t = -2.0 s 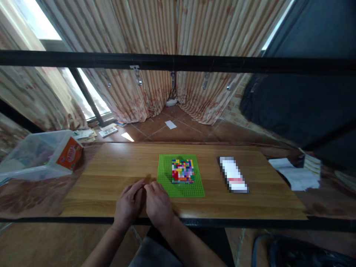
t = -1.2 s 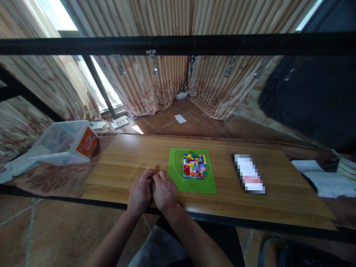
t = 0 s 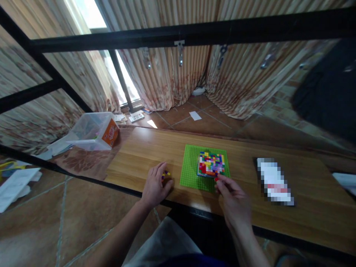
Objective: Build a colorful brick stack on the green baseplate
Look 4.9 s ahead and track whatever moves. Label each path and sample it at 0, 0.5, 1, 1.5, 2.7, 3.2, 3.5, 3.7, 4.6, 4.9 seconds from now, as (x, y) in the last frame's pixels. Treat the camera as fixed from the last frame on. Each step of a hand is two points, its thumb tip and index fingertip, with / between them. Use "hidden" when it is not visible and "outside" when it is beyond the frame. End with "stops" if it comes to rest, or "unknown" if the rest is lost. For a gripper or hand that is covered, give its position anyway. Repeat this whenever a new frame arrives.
small red brick: (216, 179) (220, 177) (208, 164) (205, 164) hidden hidden hidden hidden hidden hidden
left hand: (169, 181)/(168, 165) (172, 179)/(171, 167) (172, 179)/(171, 168) (172, 179)/(171, 168) (172, 179)/(171, 168) (172, 179)/(171, 168) (170, 181)/(169, 168) (167, 182)/(168, 167) (168, 180)/(171, 174) (167, 179)/(170, 177)
right hand: (219, 181)/(219, 175) (222, 179)/(220, 173) (211, 167)/(209, 164) (207, 164)/(204, 165) (210, 168)/(203, 163) (210, 171)/(202, 164) (209, 172)/(203, 163) (182, 178)/(177, 174) (173, 178)/(170, 180) (171, 177)/(168, 180)

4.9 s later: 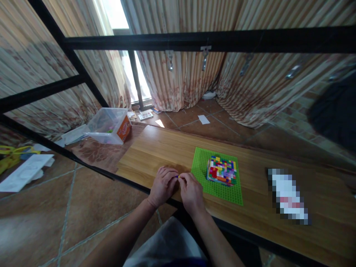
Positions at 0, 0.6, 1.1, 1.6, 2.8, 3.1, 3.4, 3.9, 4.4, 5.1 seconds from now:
small yellow brick: hidden (185, 178) (223, 177) (221, 169) (220, 169) (219, 169) (219, 168) hidden hidden hidden
small purple brick: (176, 177) (177, 176) (178, 177) (178, 177) (179, 177) (179, 177) (177, 176) (179, 175) (185, 177) (222, 169)
right hand: (181, 177)/(177, 180) (187, 180)/(183, 181) (226, 181)/(222, 178) (225, 172)/(221, 169) (223, 175)/(217, 169) (223, 175)/(216, 170) (222, 175)/(218, 167) (182, 176)/(179, 174) (188, 178)/(185, 176) (223, 170)/(220, 169)

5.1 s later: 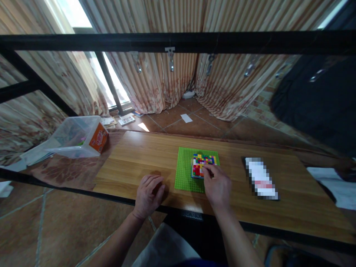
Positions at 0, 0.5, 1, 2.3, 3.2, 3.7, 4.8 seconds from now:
left hand: (163, 186)/(165, 180) (163, 186)/(165, 180) (163, 187)/(165, 180) (145, 195)/(157, 172) (158, 186)/(160, 173) (162, 181)/(167, 173) (156, 172)/(156, 159)
right hand: (205, 167)/(202, 167) (208, 170)/(206, 167) (207, 172)/(201, 167) (164, 191)/(162, 189) (166, 184)/(163, 183) (172, 184)/(168, 182) (172, 175)/(169, 173)

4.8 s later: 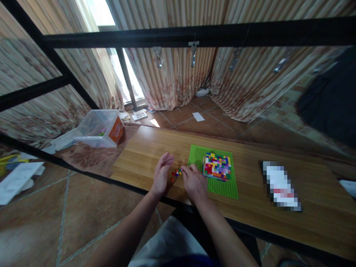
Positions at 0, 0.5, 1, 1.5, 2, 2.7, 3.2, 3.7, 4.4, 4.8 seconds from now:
left hand: (168, 166)/(169, 154) (177, 175)/(183, 164) (181, 174)/(188, 172) (182, 174)/(187, 172) (185, 172)/(188, 171) (185, 172)/(189, 170) (185, 172)/(188, 172) (182, 172)/(187, 171) (181, 172)/(188, 172) (184, 172)/(188, 171)

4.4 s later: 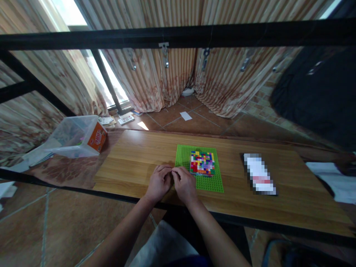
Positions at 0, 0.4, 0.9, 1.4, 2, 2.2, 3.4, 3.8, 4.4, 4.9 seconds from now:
small violet brick: hidden hidden hidden (210, 169) (203, 163) (203, 163) (202, 162) hidden hidden hidden
left hand: (168, 174)/(175, 173) (171, 173)/(175, 173) (170, 175)/(175, 173) (173, 174)/(176, 174) (173, 174)/(175, 174) (172, 174)/(176, 174) (173, 174)/(176, 174) (165, 173)/(172, 168) (163, 183)/(163, 167) (164, 181)/(165, 168)
right hand: (174, 172)/(170, 172) (174, 172)/(170, 171) (173, 175)/(168, 175) (212, 173)/(209, 170) (204, 165)/(201, 163) (205, 166)/(202, 164) (204, 172)/(200, 162) (206, 174)/(203, 164) (168, 176)/(164, 174) (166, 176)/(164, 177)

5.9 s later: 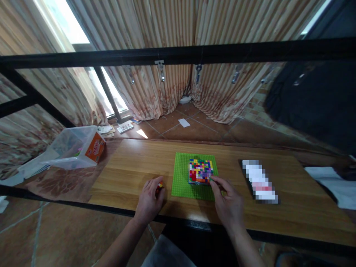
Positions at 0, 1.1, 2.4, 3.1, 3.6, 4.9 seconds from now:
small dark green brick: (210, 179) (205, 170) hidden hidden hidden hidden
small orange-red brick: hidden hidden hidden (161, 183) (196, 188) (206, 170)
left hand: (162, 188)/(164, 179) (162, 188)/(164, 179) (160, 191)/(163, 178) (157, 195)/(160, 177) (160, 190)/(162, 178) (161, 189)/(163, 179)
right hand: (212, 182)/(210, 178) (205, 173)/(206, 168) (192, 186)/(188, 183) (165, 184)/(160, 185) (197, 192)/(193, 188) (207, 173)/(204, 171)

